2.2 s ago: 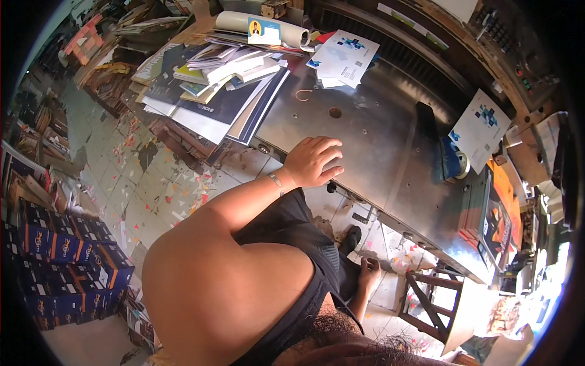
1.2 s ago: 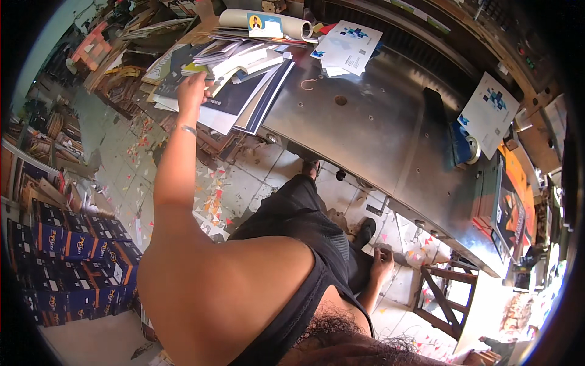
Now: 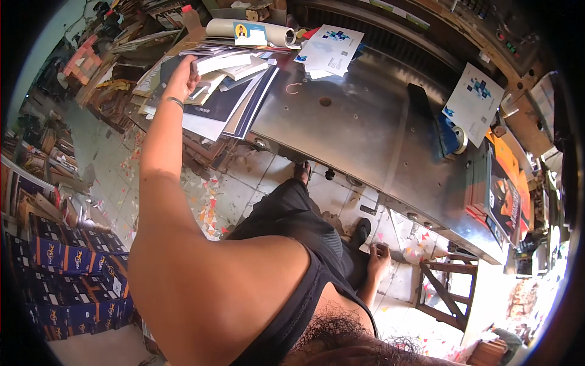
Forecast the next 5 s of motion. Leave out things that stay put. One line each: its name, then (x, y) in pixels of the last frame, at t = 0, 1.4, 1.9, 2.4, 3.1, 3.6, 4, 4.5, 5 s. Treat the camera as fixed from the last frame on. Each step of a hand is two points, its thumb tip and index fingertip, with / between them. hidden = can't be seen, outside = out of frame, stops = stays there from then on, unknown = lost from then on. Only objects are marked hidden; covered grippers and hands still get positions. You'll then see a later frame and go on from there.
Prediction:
thick blue KEPI & SPI paperback book: (222, 61) (185, 76) (185, 89) (156, 105) (184, 32) (192, 5) outside (288, 34) (369, 148)
left hand: (197, 54)/(198, 64) (158, 59)/(162, 65) (166, 86)/(171, 90) (139, 125)/(145, 121) (169, 36)/(171, 37) (188, 6)/(163, 9) outside (240, 40)/(252, 32) (346, 143)/(349, 139)

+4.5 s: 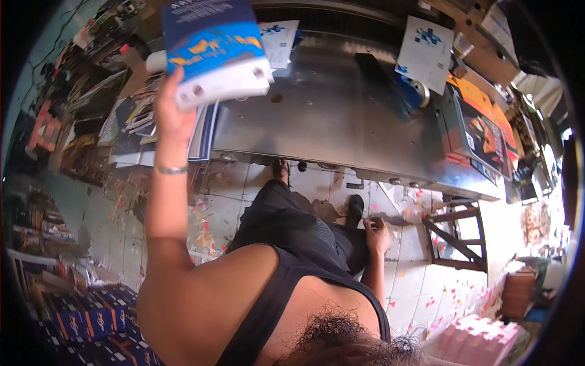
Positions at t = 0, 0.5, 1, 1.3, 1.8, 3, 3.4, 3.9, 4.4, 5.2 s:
thick blue KEPI & SPI paperback book: (216, 48) (330, 130) (343, 131) (346, 133) (338, 132) (334, 130) (308, 126) (302, 125) (305, 123) (325, 127)
left hand: (173, 68)/(184, 57) (306, 132)/(308, 127) (312, 157)/(322, 130) (319, 164)/(323, 133) (304, 144)/(305, 116) (322, 141)/(334, 117) (267, 124)/(269, 107) (248, 115)/(254, 101) (248, 120)/(248, 109) (289, 132)/(297, 118)
right hand: (365, 219)/(372, 218) (367, 225)/(375, 223) (366, 223)/(375, 222) (365, 223)/(373, 221) (364, 221)/(373, 220) (362, 220)/(371, 219) (362, 220)/(371, 219) (335, 190)/(336, 183) (336, 172)/(336, 167) (368, 146)/(377, 140)

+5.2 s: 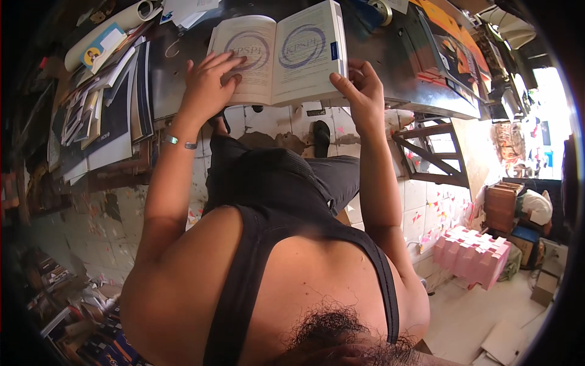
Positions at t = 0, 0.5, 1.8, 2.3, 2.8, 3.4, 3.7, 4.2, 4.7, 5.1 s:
thick blue KEPI & SPI paperback book: (276, 59) (274, 63) (288, 60) (296, 31) (298, 30) (332, 22) (337, 40) (338, 29) (330, 36) (327, 42)
left hand: (236, 74)/(242, 56) (236, 78)/(242, 63) (228, 46)/(206, 35) (229, 18)/outside (250, 33)/(216, 2) (286, 47)/(299, 13) (305, 57)/(297, 16) (302, 45)/(290, 19) (286, 55)/(279, 29) (281, 47)/(280, 35)
right hand: (332, 71)/(340, 64) (333, 91)/(337, 73) (356, 71)/(371, 56) (361, 39)/(377, 41) (359, 39)/(377, 41) (358, 40)/(376, 42) (357, 53)/(373, 45) (353, 38)/(382, 27) (346, 45)/(369, 25) (355, 45)/(356, 43)

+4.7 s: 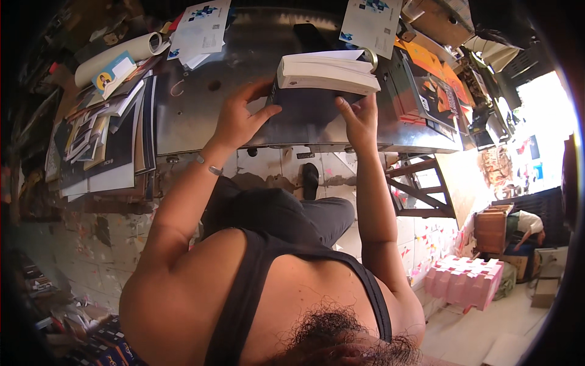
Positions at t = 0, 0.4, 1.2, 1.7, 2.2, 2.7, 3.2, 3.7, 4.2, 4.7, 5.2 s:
thick blue KEPI & SPI paperback book: (320, 87) (317, 93) (309, 114) (306, 116) (305, 119) (303, 118) (291, 123) (285, 121) (299, 87) (295, 87) (292, 88)
left hand: (280, 105)/(275, 80) (276, 98)/(275, 85) (285, 125)/(308, 108) (288, 137)/(294, 110) (284, 152)/(291, 126) (285, 147)/(287, 120) (264, 169)/(260, 94) (249, 118)/(232, 95) (259, 103)/(250, 79) (258, 98)/(250, 74) (253, 99)/(247, 77)
right hand: (334, 96)/(355, 75) (342, 95)/(343, 92) (341, 104)/(314, 103) (341, 108)/(318, 96) (335, 112)/(317, 96) (332, 112)/(316, 97) (325, 116)/(317, 99) (315, 122)/(314, 95) (333, 103)/(340, 84) (328, 104)/(341, 82) (336, 105)/(354, 84)

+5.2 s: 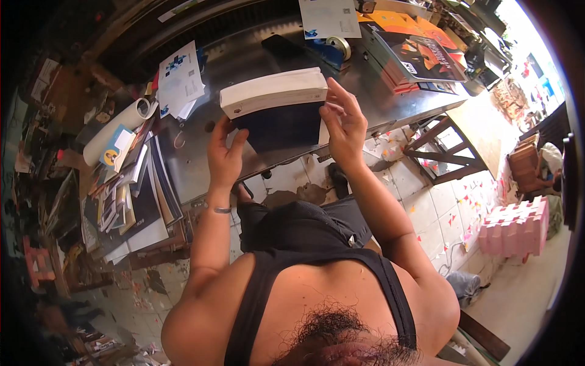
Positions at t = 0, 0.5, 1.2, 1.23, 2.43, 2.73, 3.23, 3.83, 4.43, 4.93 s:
thick blue KEPI & SPI paperback book: (275, 105) (275, 108) (274, 107) (274, 107) (275, 108) (274, 108) (269, 110) (294, 148) (296, 138) (296, 134)
left hand: (245, 128)/(233, 110) (243, 129)/(230, 110) (243, 130)/(230, 110) (244, 130)/(230, 110) (243, 129)/(230, 111) (244, 130)/(231, 111) (239, 133)/(230, 116) (266, 165)/(256, 146) (262, 148)/(267, 139) (274, 152)/(266, 139)
right hand: (321, 106)/(330, 79) (322, 137)/(326, 120) (320, 130)/(322, 105) (320, 131)/(322, 106) (319, 112)/(316, 107) (319, 113)/(317, 112) (304, 131)/(311, 94) (323, 142)/(323, 135) (343, 114)/(344, 98) (339, 153)/(344, 145)

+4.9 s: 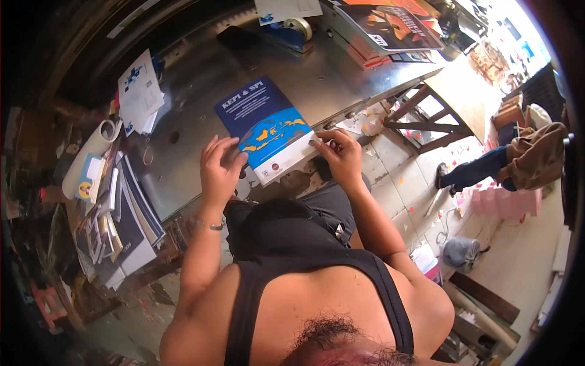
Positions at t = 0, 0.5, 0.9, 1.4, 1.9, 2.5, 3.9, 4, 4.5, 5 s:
thick blue KEPI & SPI paperback book: (266, 128) (273, 118) (271, 124) (245, 137) (249, 140) (248, 142) (241, 144) (239, 145) (242, 139) (248, 145)
left hand: (245, 151)/(235, 139) (252, 143)/(244, 134) (216, 121)/(226, 124) (189, 161)/(193, 168) (203, 173)/(204, 180) (202, 172)/(203, 180) (185, 160)/(192, 162) (184, 163)/(189, 164) (177, 140)/(184, 141) (189, 148)/(198, 147)
right hand: (315, 141)/(319, 132) (324, 131)/(327, 120) (265, 163)/(257, 128) (251, 164)/(241, 138) (261, 153)/(243, 138) (287, 150)/(282, 123) (251, 140)/(244, 113) (249, 142)/(239, 115) (251, 123)/(246, 96) (232, 115)/(221, 98)

